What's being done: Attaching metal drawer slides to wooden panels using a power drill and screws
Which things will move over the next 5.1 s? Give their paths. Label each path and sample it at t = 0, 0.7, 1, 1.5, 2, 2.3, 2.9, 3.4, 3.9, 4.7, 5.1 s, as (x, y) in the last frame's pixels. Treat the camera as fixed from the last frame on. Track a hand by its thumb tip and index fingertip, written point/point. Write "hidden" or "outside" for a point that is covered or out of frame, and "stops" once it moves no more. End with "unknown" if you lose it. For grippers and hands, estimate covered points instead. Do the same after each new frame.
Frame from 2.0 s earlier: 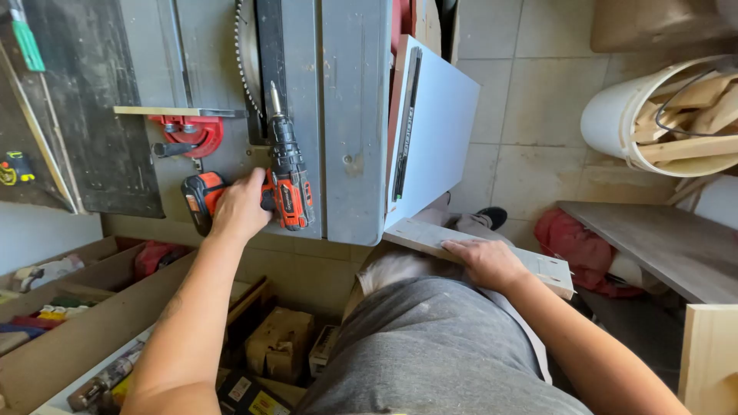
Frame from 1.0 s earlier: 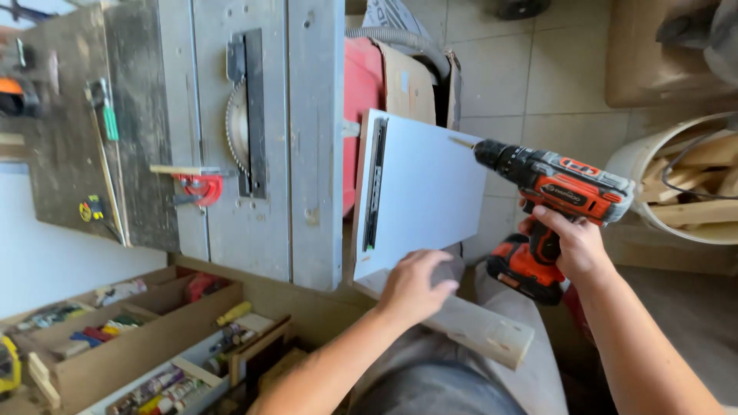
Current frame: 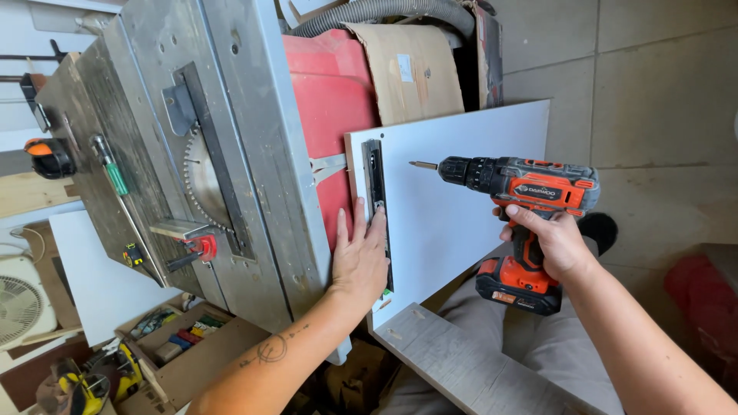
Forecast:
orange and black cordless drill: (535, 198) (517, 195) (505, 188) (479, 175) (474, 174) (471, 170) (473, 174) (474, 179) (472, 181) (476, 176) (484, 177)
white panel joined to a grey wood-grain board: (444, 219) (443, 219) (441, 217) (434, 204) (434, 204) (430, 202) (433, 204) stops
left hand: (388, 259)/(381, 218) (386, 241)/(378, 200) (386, 241)/(380, 198) (383, 240)/(377, 197) (380, 233)/(379, 192) (359, 165)/(361, 144) (368, 148)/(369, 141) (370, 154)/(366, 140) (373, 155)/(366, 141) (371, 151)/(366, 142) (374, 136)/(374, 138)
right hand: (505, 203)/(508, 204) (487, 201)/(487, 200) (475, 190)/(475, 190) (455, 181)/(456, 185) (449, 186)/(455, 207) (449, 183)/(456, 205) (452, 191)/(459, 210) (448, 189)/(455, 210) (447, 192)/(454, 212) (454, 191)/(460, 212) (457, 190)/(463, 210)

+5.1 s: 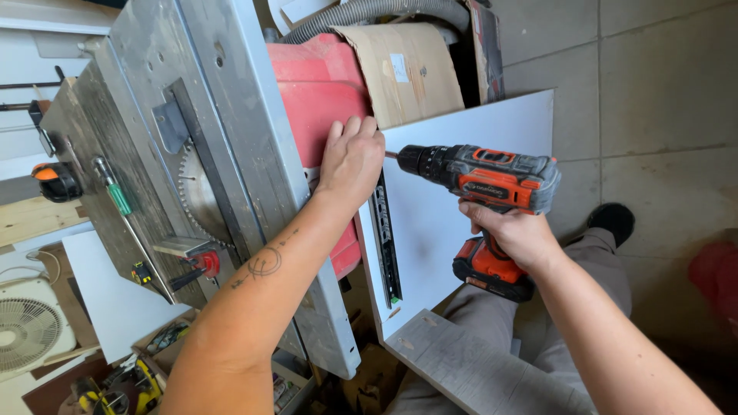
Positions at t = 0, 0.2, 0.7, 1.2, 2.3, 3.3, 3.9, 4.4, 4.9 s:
orange and black cordless drill: (488, 188) (529, 196) (546, 242) (504, 315) (499, 325) (495, 332) (494, 339) stops
black metal drawer slide: (385, 225) (388, 227) (436, 269) stops
white panel joined to a grey wood-grain board: (441, 213) (446, 213) (449, 196) stops
left hand: (372, 148)/(372, 150) (378, 147)/(379, 144) (396, 205)/(395, 199) (414, 350)/(406, 370) (395, 335)/(382, 305) (399, 336)/(387, 306) (398, 339)/(387, 309) (400, 338)/(388, 308) (391, 304)/(394, 305)
right hand: (460, 202)/(468, 223) (489, 210)/(497, 229) (523, 259)/(520, 256) (495, 334)/(485, 302) (484, 341)/(479, 306) (480, 332)/(472, 310) (480, 331)/(474, 316) stops

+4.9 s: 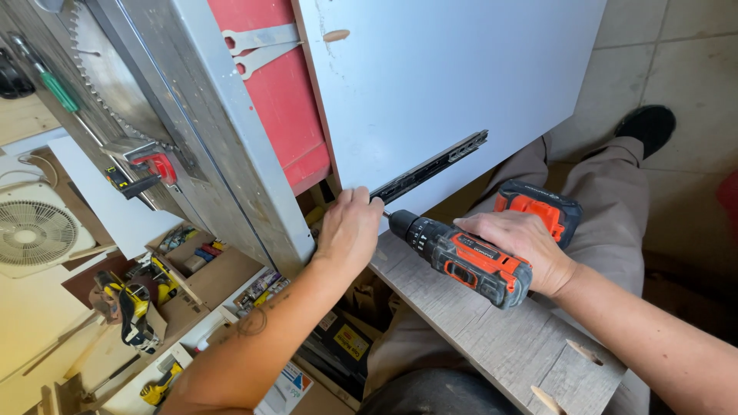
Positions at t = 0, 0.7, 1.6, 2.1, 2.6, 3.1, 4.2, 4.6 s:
orange and black cordless drill: (479, 257) (483, 254) (526, 220) (551, 222) (578, 232) (560, 254) (485, 265) (470, 227)
black metal drawer slide: (424, 172) (425, 171) (428, 173) (428, 177) (401, 200) (375, 209) (179, 124) (179, 124)
left hand: (368, 213)/(372, 215) (376, 203)/(375, 208) (372, 208)/(380, 210) (367, 206)/(368, 221) (347, 224)/(344, 240) (326, 242)/(317, 251) (180, 249)/(176, 266) (220, 212)/(211, 216)
right hand: (466, 248)/(460, 229) (469, 246)/(463, 227) (520, 221)/(513, 191) (537, 229)/(542, 191) (549, 242)/(572, 201) (530, 263)/(551, 227) (451, 270)/(474, 238) (441, 236)/(448, 230)

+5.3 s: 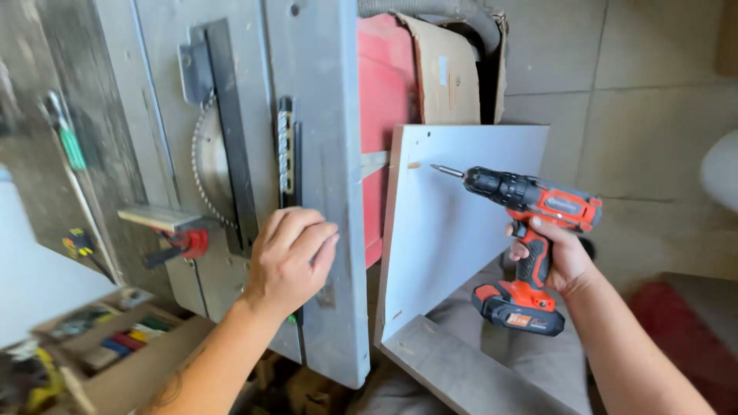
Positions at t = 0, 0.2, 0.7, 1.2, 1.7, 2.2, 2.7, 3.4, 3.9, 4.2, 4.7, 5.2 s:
orange and black cordless drill: (539, 210) (523, 199) (502, 189) (486, 191) (484, 193) (487, 185) (498, 189) (486, 187) stops
left hand: (335, 232)/(336, 231) (378, 187)/(373, 168) (380, 140)/(383, 146) (382, 132)/(387, 145) (382, 131)/(388, 147) (372, 136)/(377, 153) (372, 135)/(378, 150) (370, 131)/(378, 150) (372, 135)/(380, 154) (374, 136)/(380, 153) (374, 137)/(379, 153) (371, 142)/(380, 153)
right hand: (533, 223)/(516, 215) (516, 214)/(503, 210) (491, 205)/(479, 200) (477, 209)/(459, 203) (476, 212)/(458, 202) (482, 201)/(468, 201) (489, 208)/(476, 203) (482, 204)/(465, 203) (479, 205)/(465, 205) (478, 206)/(464, 206) (483, 204)/(471, 201) (484, 205)/(467, 204)

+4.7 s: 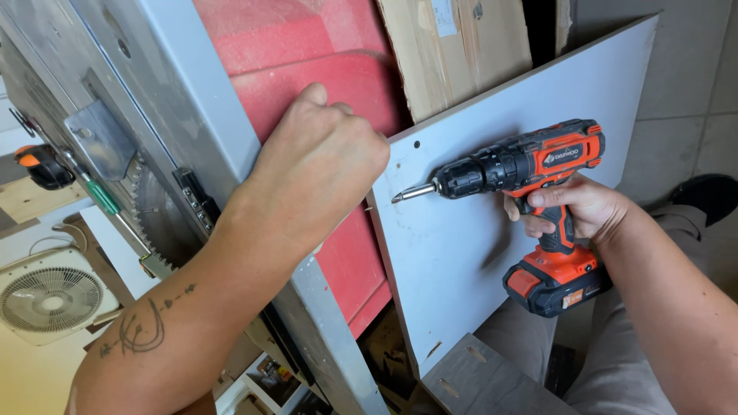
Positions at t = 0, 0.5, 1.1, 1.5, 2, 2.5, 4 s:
orange and black cordless drill: (539, 168) (534, 174) (550, 175) (548, 175) (550, 181) (534, 176) (553, 185)
left hand: (338, 157)/(348, 179) (333, 167)/(347, 182) (318, 171)/(343, 188) (302, 178)/(346, 186) (323, 180)/(349, 190) (324, 165)/(350, 191) (335, 183)/(352, 183)
right hand: (531, 203)/(514, 197) (533, 204)/(507, 202) (539, 213)/(522, 206) (539, 215)/(517, 202) (540, 221)/(516, 208) (530, 211)/(506, 204) (533, 224)/(516, 215)

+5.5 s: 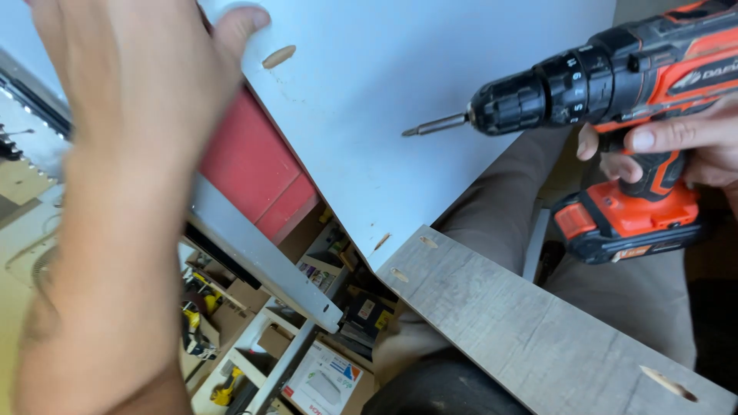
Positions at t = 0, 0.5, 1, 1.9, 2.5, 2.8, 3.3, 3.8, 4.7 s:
orange and black cordless drill: (646, 98) (561, 255) (501, 312) (470, 280) (480, 299) (485, 297) (493, 300) (499, 299) (545, 264)
white panel joined to a grey wood-grain board: (427, 75) (386, 99) (427, 96) (416, 93) (417, 85) (419, 86) (420, 91) (416, 95) (425, 86)
left hand: (262, 39)/(213, 25) (417, 388)/(403, 384) (418, 304)/(419, 300) (387, 284)/(419, 287) (424, 297)/(440, 286) (426, 300)/(444, 288) (427, 302)/(443, 289) (426, 302)/(445, 292) (433, 303)/(445, 284)
right hand: (632, 141)/(586, 125) (554, 304)/(511, 248) (483, 297)/(459, 280) (448, 261)/(440, 250) (463, 272)/(446, 262) (465, 273)/(445, 263) (470, 273)/(450, 264) (480, 280)/(457, 264) (527, 247)/(507, 229)

